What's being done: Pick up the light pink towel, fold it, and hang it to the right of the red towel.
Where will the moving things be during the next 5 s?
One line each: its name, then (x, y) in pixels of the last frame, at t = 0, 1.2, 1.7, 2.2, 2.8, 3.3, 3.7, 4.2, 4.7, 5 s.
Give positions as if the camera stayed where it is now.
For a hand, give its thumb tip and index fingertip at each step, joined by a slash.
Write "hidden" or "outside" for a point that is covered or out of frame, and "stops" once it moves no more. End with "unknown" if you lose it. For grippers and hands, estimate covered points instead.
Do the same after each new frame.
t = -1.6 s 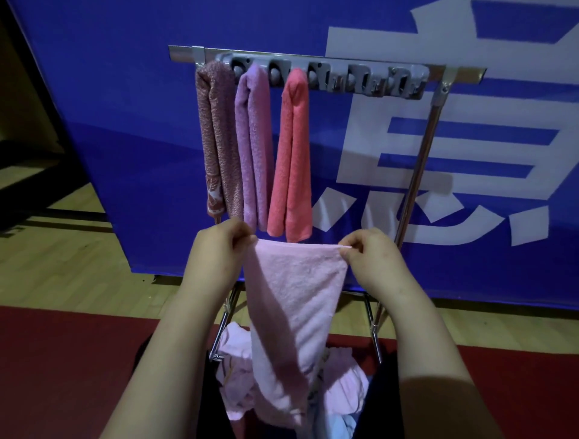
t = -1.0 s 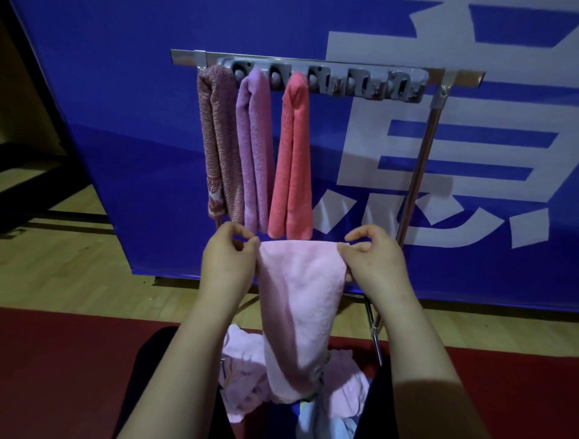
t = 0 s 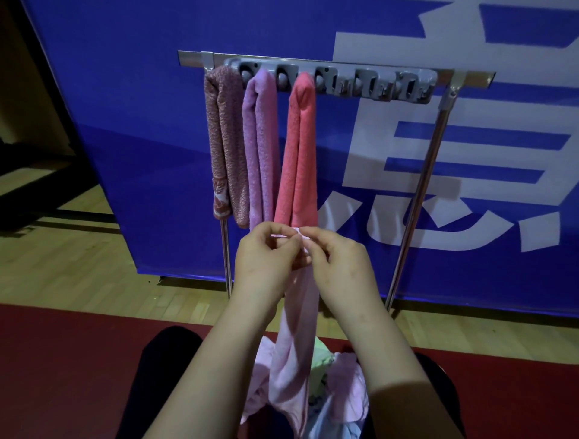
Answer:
light pink towel with striped end: (295, 339) (299, 315) (298, 316) (297, 316) (305, 322) (283, 305) (302, 311) (313, 319) (304, 307) (331, 311)
left hand: (295, 240)/(297, 236) (288, 244)/(291, 238) (280, 245)/(285, 228) (304, 270)/(302, 252) (317, 286)/(315, 267) (289, 224)/(280, 224) (305, 276)/(306, 285) (316, 282)/(308, 269) (276, 260)/(267, 285) (309, 240)/(320, 246)
right hand: (307, 238)/(297, 226) (329, 229)/(321, 222) (324, 234)/(321, 226) (329, 225)/(334, 211) (333, 222)/(340, 205) (294, 290)/(291, 276) (313, 253)/(309, 240) (329, 246)/(312, 270) (315, 258)/(310, 266) (315, 243)/(305, 254)

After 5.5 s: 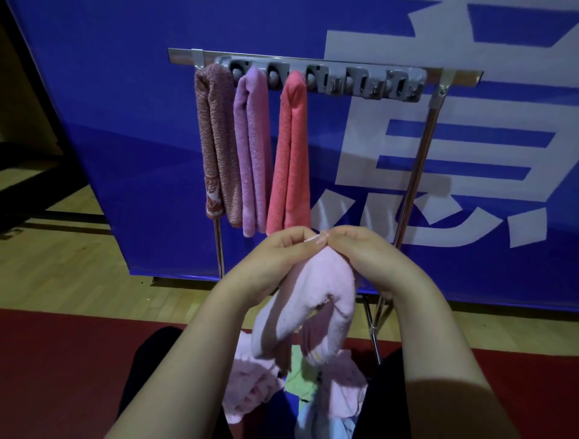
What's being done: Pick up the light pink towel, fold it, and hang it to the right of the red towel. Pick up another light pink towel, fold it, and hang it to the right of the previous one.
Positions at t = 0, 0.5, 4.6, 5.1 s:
light pink towel with striped end: (312, 294) (335, 256) hidden hidden
left hand: (324, 239)/(324, 249) (330, 208)/(332, 221) unknown
right hand: (321, 231)/(312, 249) (347, 209)/(335, 221) unknown

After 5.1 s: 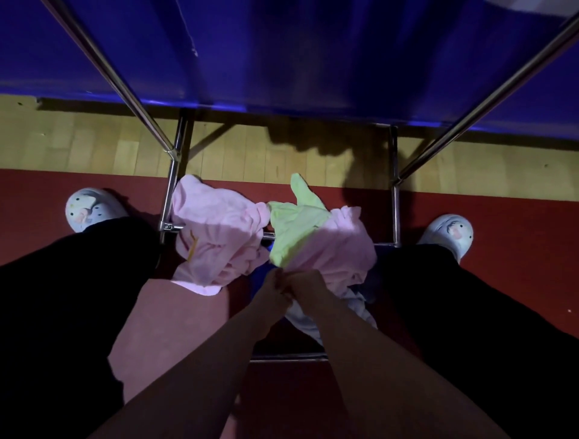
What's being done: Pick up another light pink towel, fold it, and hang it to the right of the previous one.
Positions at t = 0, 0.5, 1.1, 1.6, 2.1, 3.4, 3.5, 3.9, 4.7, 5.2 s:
plain light pink towel: (340, 254) (333, 257) (310, 312) (265, 347) outside outside outside outside outside outside

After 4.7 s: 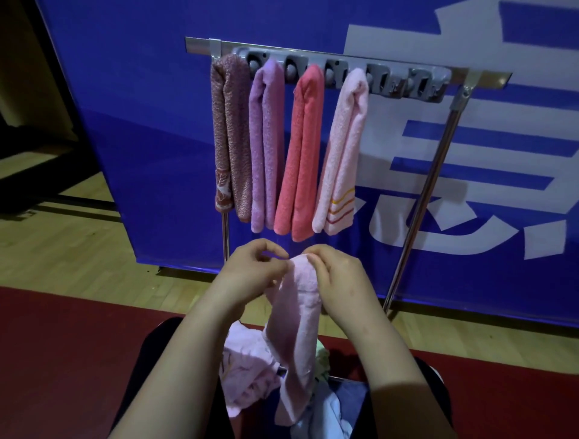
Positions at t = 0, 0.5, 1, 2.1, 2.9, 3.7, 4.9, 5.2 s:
plain light pink towel: (295, 330) (303, 325) (307, 326) (311, 346) (294, 319) (324, 329) (310, 318) (326, 318)
left hand: (289, 266)/(287, 261) (276, 285)/(263, 286) (256, 251)/(260, 253) (311, 245)/(312, 254) (317, 241)/(311, 230) (307, 255)/(303, 252) (305, 266)/(305, 237) (322, 299)/(324, 274)
right hand: (311, 256)/(304, 257) (345, 243)/(335, 247) (350, 251)/(339, 251) (321, 242)/(327, 247) (324, 230)/(320, 213) (348, 232)/(338, 218) (344, 214)/(340, 201) (354, 211)/(353, 200)

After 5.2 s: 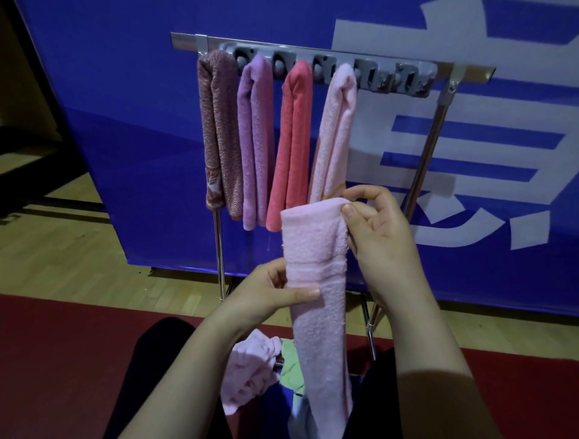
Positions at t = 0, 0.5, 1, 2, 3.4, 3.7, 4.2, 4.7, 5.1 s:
plain light pink towel: (318, 312) (311, 280) (303, 335) (306, 315) (349, 243) (364, 206) (382, 159) (374, 158) (369, 160)
left hand: (314, 293)/(316, 269) (312, 340)/(306, 321) (323, 320)/(312, 303) (279, 276)/(269, 284) (356, 186)/(364, 195) (377, 140)/(383, 146) (389, 74)/(397, 82) (383, 72)/(384, 84) (383, 74)/(383, 86)
right hand: (344, 205)/(342, 195) (365, 186)/(365, 175) (317, 234)/(316, 240) (309, 258)/(305, 269) (374, 187)/(359, 188) (394, 146)/(376, 147) (404, 81)/(393, 84) (390, 80)/(383, 89) (387, 89)/(379, 106)

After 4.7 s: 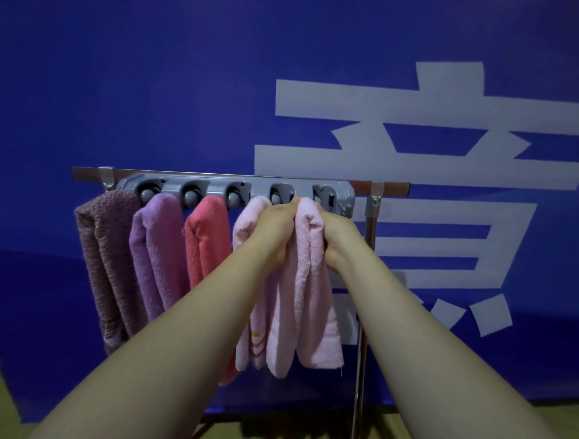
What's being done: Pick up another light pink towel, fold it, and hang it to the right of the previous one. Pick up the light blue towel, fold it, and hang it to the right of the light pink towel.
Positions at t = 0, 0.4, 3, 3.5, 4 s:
plain light pink towel: (306, 288) (302, 289) (299, 355) stops
left hand: (300, 199)/(303, 210) (299, 201)/(304, 211) outside unknown
right hand: (309, 206)/(303, 215) (309, 212)/(303, 231) unknown

